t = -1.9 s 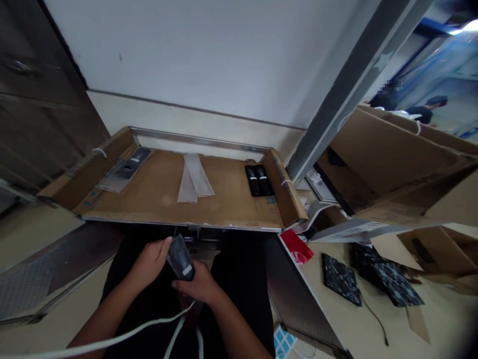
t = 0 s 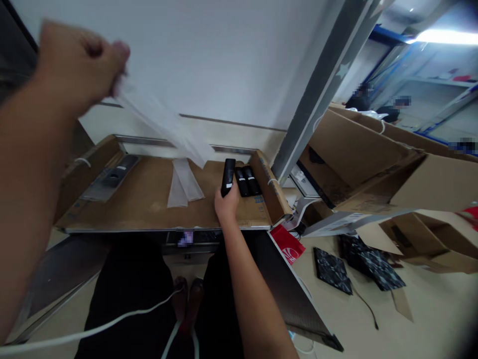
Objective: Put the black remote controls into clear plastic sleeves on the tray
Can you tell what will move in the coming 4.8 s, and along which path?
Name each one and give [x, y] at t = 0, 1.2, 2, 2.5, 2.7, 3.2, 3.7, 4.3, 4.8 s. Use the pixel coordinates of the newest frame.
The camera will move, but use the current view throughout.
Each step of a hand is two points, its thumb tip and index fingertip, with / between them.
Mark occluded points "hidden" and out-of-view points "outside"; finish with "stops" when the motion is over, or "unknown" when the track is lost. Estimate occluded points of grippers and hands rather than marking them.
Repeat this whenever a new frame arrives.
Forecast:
clear plastic sleeve: hidden [175, 195] [175, 195] [174, 194] [175, 194] [174, 194] [173, 192] [172, 186] [177, 183]
right hand: [219, 187]/[227, 181] [230, 183]/[232, 181] [229, 188]/[234, 184] [215, 183]/[212, 176] [210, 178]/[213, 171] [213, 177]/[213, 176] [201, 185]/[203, 189] [202, 186]/[204, 191] [210, 182]/[210, 183]

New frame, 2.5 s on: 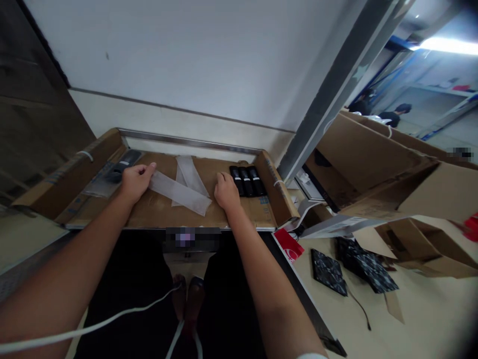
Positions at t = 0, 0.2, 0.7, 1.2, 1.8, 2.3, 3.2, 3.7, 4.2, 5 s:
clear plastic sleeve: [180, 192] [180, 193] [179, 193] [179, 191] [179, 185] [184, 182] [190, 178] stops
black remote control: [124, 165] [124, 165] [124, 165] [124, 165] [124, 165] [124, 165] [133, 178] [123, 261] [147, 276] [146, 275]
clear plastic sleeve: [113, 175] [113, 175] [113, 175] [113, 175] [113, 175] [113, 175] [124, 189] [114, 250] [141, 270] [136, 271]
left hand: [154, 165]/[153, 177] [155, 165]/[153, 176] [154, 165]/[152, 176] [152, 164]/[151, 175] [149, 163]/[149, 175] [153, 160]/[152, 170] [144, 183]/[126, 182] [135, 249]/[124, 249] [118, 241]/[129, 261] [134, 242]/[126, 245]
right hand: [220, 183]/[217, 175] [215, 177]/[218, 171] [219, 177]/[218, 175] [207, 185]/[208, 188] [208, 186]/[210, 190] [216, 182]/[216, 182] [227, 179]/[224, 180] [139, 294]/[151, 257] [141, 317]/[148, 293] [146, 303]/[156, 288]

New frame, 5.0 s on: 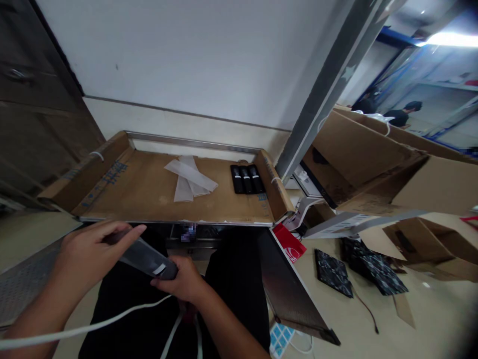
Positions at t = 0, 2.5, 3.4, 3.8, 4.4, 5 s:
black remote control: [151, 262] [233, 253] [178, 279] [227, 210] [223, 172] [222, 174]
clear plastic sleeve: [142, 256] [234, 240] [166, 259] [137, 168] [160, 190] [160, 190]
left hand: [140, 228]/[133, 232] [178, 224]/[177, 227] [149, 232]/[155, 236] [113, 143]/[117, 145] [141, 166]/[145, 170] [140, 167]/[144, 169]
right hand: [150, 287]/[159, 276] [221, 257]/[226, 263] [172, 316]/[177, 293] [217, 223]/[222, 216] [221, 180]/[228, 170] [221, 180]/[224, 179]

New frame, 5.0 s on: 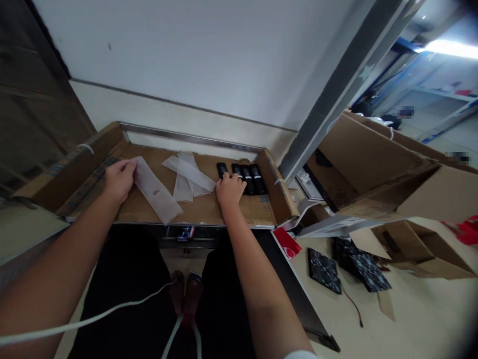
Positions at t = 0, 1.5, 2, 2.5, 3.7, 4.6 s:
clear plastic sleeve: [157, 189] [156, 191] [156, 191] hidden [169, 187] [214, 259]

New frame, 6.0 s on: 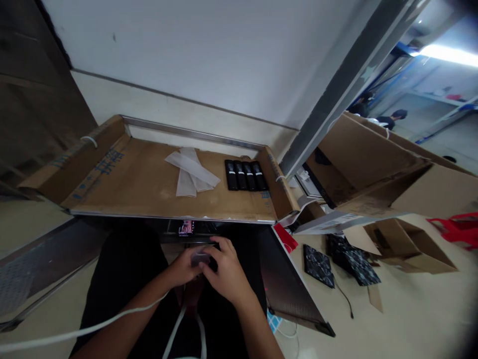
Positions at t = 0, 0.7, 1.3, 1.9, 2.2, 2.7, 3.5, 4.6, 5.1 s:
black remote control: [231, 175] [231, 175] [231, 175] [229, 170] [229, 184] [236, 258] [222, 266] [206, 265] [208, 267]
clear plastic sleeve: [200, 257] [201, 263] [200, 259] [197, 257] [198, 257] [201, 261] [201, 265] [201, 268] [203, 269]
right hand: [205, 265]/[201, 254] [203, 267]/[196, 261] [216, 256]/[206, 253] [225, 180]/[233, 177] [232, 196]/[235, 193] [250, 268]/[245, 253] [236, 270]/[226, 258] [215, 267]/[206, 261] [219, 270]/[211, 262]

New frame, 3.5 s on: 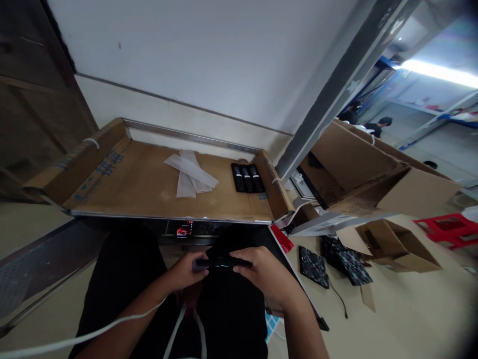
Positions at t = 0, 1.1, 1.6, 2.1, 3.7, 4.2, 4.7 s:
black remote control: [223, 263] [206, 264] [208, 266] [206, 267] [193, 273] [169, 263] [150, 203]
clear plastic sleeve: [200, 265] [200, 268] [204, 268] [203, 269] [189, 263] [162, 256] [146, 202]
left hand: [207, 272]/[208, 265] [205, 273]/[215, 260] [204, 260]/[203, 262] [204, 256]/[202, 262] [184, 245]/[180, 252] [163, 221]/[159, 225] unknown
right hand: [236, 268]/[225, 256] [214, 266]/[206, 261] [218, 269]/[211, 261] [218, 268]/[210, 267] [179, 293]/[182, 275] [177, 310]/[178, 292] [201, 267]/[200, 268]

